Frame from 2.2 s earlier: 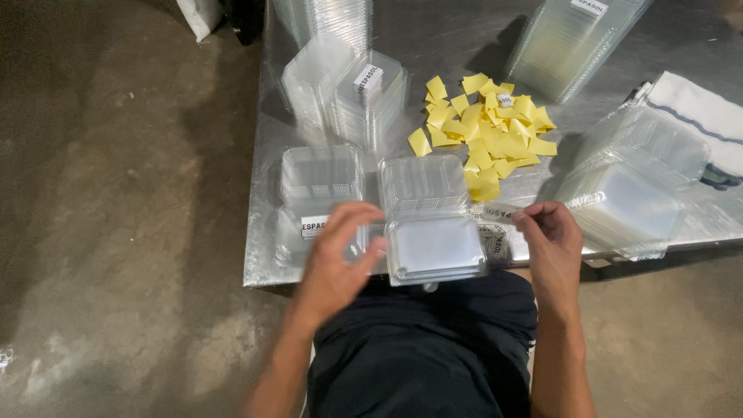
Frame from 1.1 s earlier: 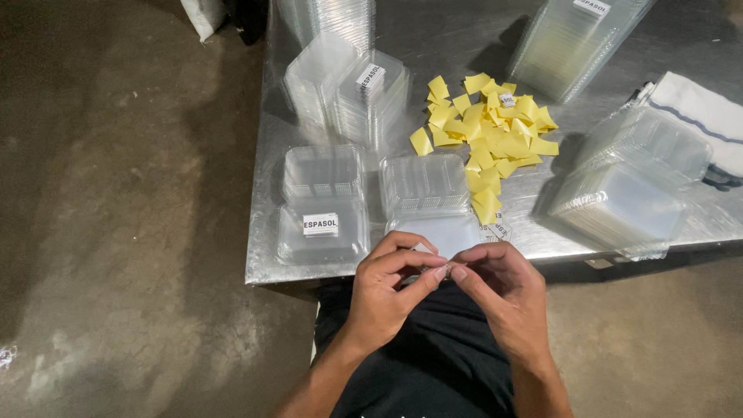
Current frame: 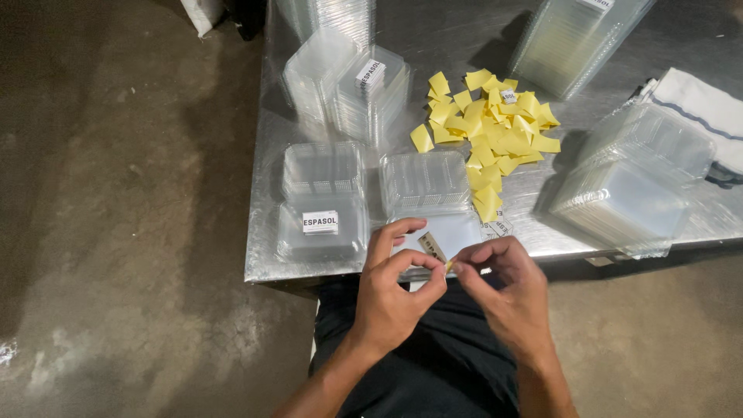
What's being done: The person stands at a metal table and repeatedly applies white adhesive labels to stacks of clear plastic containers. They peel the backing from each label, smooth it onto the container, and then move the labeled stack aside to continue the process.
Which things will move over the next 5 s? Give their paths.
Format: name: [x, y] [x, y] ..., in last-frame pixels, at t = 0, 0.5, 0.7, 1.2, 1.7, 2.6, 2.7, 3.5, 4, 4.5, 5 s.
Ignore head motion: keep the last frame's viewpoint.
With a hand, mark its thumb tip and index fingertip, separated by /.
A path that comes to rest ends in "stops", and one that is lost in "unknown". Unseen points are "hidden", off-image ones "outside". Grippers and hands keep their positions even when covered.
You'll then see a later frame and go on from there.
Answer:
white ESPASOL label: [432, 247] [417, 236] [417, 233] [452, 229] [435, 244] [431, 245] [431, 245] [434, 242] [400, 235] [399, 244] [379, 249]
clear plastic clamshell container: [427, 211] [427, 211] [427, 211] [427, 211] [437, 215] [432, 217] [431, 217] [436, 212] [423, 198] [426, 204] [404, 203]
yellow backing paper: [448, 266] [480, 207] [489, 206] stops
left hand: [439, 273]/[433, 267] [421, 243]/[404, 224] [430, 239]/[397, 209] [419, 249]/[410, 235] [421, 244]/[413, 246] [416, 243]/[395, 225] [413, 240]/[393, 222] [421, 234]/[390, 204] [447, 271]/[431, 193] [451, 290]/[434, 201] [437, 298]/[412, 200]
right hand: [464, 266]/[479, 256] [485, 213]/[492, 198] [440, 256]/[448, 239] [468, 230]/[467, 230] [452, 243]/[458, 243] [445, 239]/[471, 236] [453, 231]/[472, 232] [487, 231]/[485, 218] [470, 264]/[462, 219] [472, 281]/[473, 233] [482, 275]/[496, 266]

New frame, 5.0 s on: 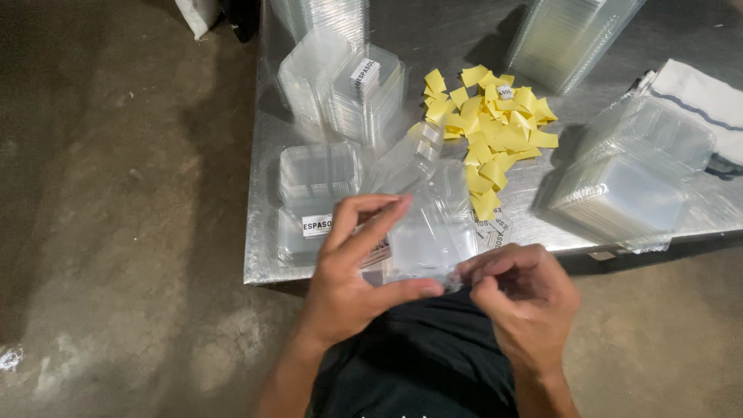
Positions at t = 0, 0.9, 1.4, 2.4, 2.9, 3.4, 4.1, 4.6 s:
white ESPASOL label: [376, 251] [323, 226] [301, 223] stops
clear plastic clamshell container: [401, 204] [316, 199] stops
white ESPASOL label: hidden hidden hidden [491, 205] [490, 203] [498, 201] [469, 237] [458, 238]
yellow backing paper: [485, 204] [485, 204] [485, 204] [495, 166] hidden hidden hidden hidden
left hand: [436, 299]/[409, 201] [349, 247]/[337, 195] [419, 286]/[408, 228] [425, 286]/[420, 230] [424, 284]/[417, 230] [428, 284]/[418, 228] [461, 246]/[459, 224] [457, 260]/[458, 248]
right hand: [482, 274]/[496, 266] [497, 284]/[497, 273] [477, 284]/[486, 274] [489, 171]/[511, 138] [497, 206]/[506, 191] [498, 213]/[513, 202] [486, 239]/[487, 234] [469, 239]/[469, 226]

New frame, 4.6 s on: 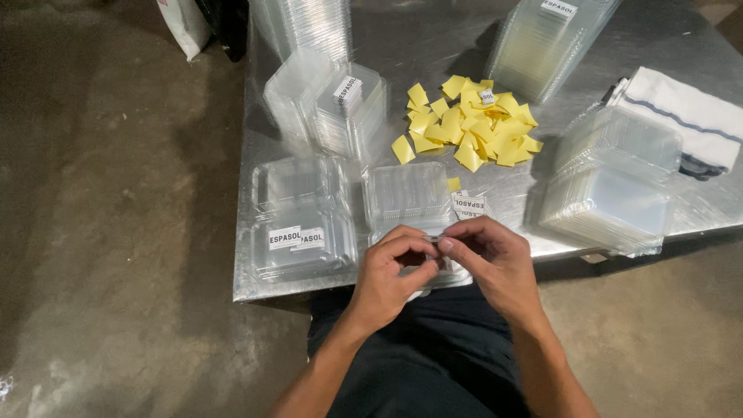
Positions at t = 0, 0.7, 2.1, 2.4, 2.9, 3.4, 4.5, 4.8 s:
white ESPASOL label: [438, 244] [422, 249] [413, 253] [416, 245] [408, 239] [433, 240] [421, 246] [419, 246]
left hand: [437, 265]/[437, 253] [430, 263]/[431, 254] [432, 277]/[430, 262] [426, 266]/[419, 261] [407, 248]/[398, 232] [410, 253]/[396, 238] [411, 257]/[401, 261] [406, 252]/[386, 240]
right hand: [449, 244]/[449, 232] [445, 262]/[451, 248] [443, 266]/[460, 253] [443, 261]/[460, 250] [469, 204]/[473, 189] [448, 241]/[449, 238] [432, 241]/[443, 236] [431, 239]/[451, 232]

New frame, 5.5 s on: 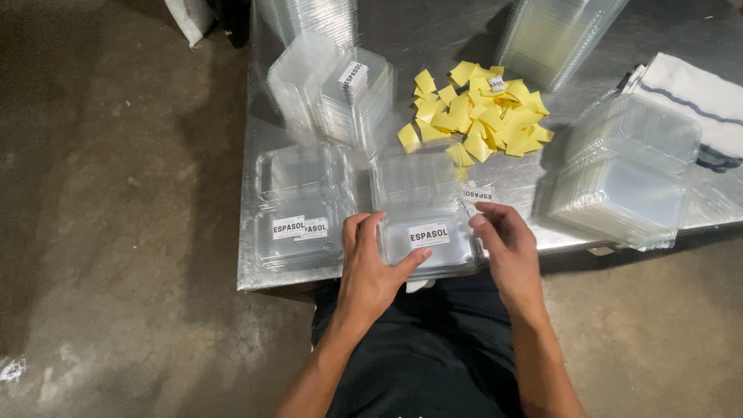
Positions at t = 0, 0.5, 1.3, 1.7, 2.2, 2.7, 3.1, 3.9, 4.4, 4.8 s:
white ESPASOL label: [428, 235] [380, 212] [302, 224] [313, 218] stops
clear plastic clamshell container: [421, 210] [385, 198] [307, 200] [313, 200] stops
white ESPASOL label: hidden hidden [476, 197] [458, 219] [427, 236] [421, 242] [425, 249] [424, 238] [412, 235] [419, 236]
yellow backing paper: hidden hidden hidden hidden hidden hidden hidden hidden [485, 172] [498, 184]
left hand: [428, 254]/[381, 210] [395, 259]/[345, 182] [309, 262]/[278, 203] [412, 248]/[404, 218] [425, 245]/[428, 234] [433, 256]/[435, 244] [439, 267]/[443, 257] [438, 264]/[434, 255] [404, 240]/[402, 239] [428, 246]/[400, 223]
right hand: [474, 219]/[476, 205] [499, 204]/[492, 193] [487, 197]/[493, 196] [475, 218]/[474, 208] [455, 247]/[457, 228] [451, 255]/[458, 242] [455, 262]/[469, 251] [451, 256]/[469, 246] [490, 182]/[500, 165] [439, 246]/[445, 237]

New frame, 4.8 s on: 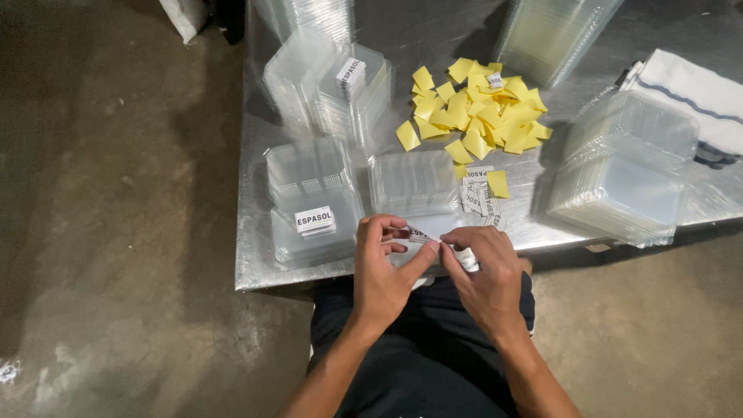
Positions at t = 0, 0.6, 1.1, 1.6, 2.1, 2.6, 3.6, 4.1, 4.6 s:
white ESPASOL label: [423, 236] [435, 239] [430, 237] [432, 237] [429, 219] [424, 209] [425, 212] [428, 213] [428, 218]
left hand: [432, 245]/[404, 222] [424, 247]/[415, 248] [421, 244]/[410, 247] [417, 241]/[408, 232] [443, 254]/[430, 215] [436, 238]/[428, 211] [445, 241]/[431, 212] [447, 246]/[434, 215] [448, 260]/[438, 218]
right hand: [443, 245]/[449, 236] [452, 232]/[458, 233] [445, 232]/[454, 230] [449, 222]/[468, 220] [506, 218]/[488, 212] [490, 236]/[487, 214] [494, 235]/[492, 221] [497, 237]/[496, 228] [494, 237]/[497, 234]

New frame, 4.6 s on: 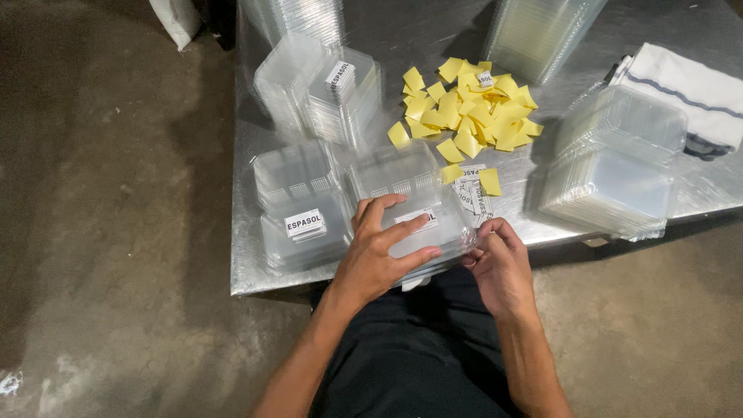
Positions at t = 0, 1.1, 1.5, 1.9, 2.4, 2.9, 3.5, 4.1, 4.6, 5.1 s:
white ESPASOL label: [416, 219] [300, 225] [297, 228] stops
clear plastic clamshell container: [407, 207] [299, 202] [293, 209] stops
white ESPASOL label: [470, 172] [470, 172] [470, 172] [470, 172] [465, 169] [468, 175] [435, 234] [420, 233] [417, 240] [423, 251]
yellow backing paper: [490, 181] [490, 181] [490, 181] [479, 140] hidden hidden hidden hidden hidden hidden
yellow backing paper: [450, 173] [450, 173] [450, 173] [448, 149] hidden hidden hidden hidden hidden hidden
left hand: [436, 259]/[425, 219] [317, 260]/[308, 209] [337, 245]/[318, 202] [407, 270]/[404, 239] [414, 267]/[410, 238] [422, 263]/[418, 235] [431, 240]/[432, 230] [421, 248]/[421, 237] [430, 260]/[434, 246] [434, 271]/[441, 255]
right hand: [482, 236]/[485, 232] [448, 248]/[462, 229] [461, 211]/[471, 201] [467, 140]/[473, 129] [481, 169]/[484, 155] [478, 180]/[478, 164] [446, 237]/[450, 227] [452, 252]/[454, 233] [448, 253]/[451, 240] [451, 265]/[463, 248]

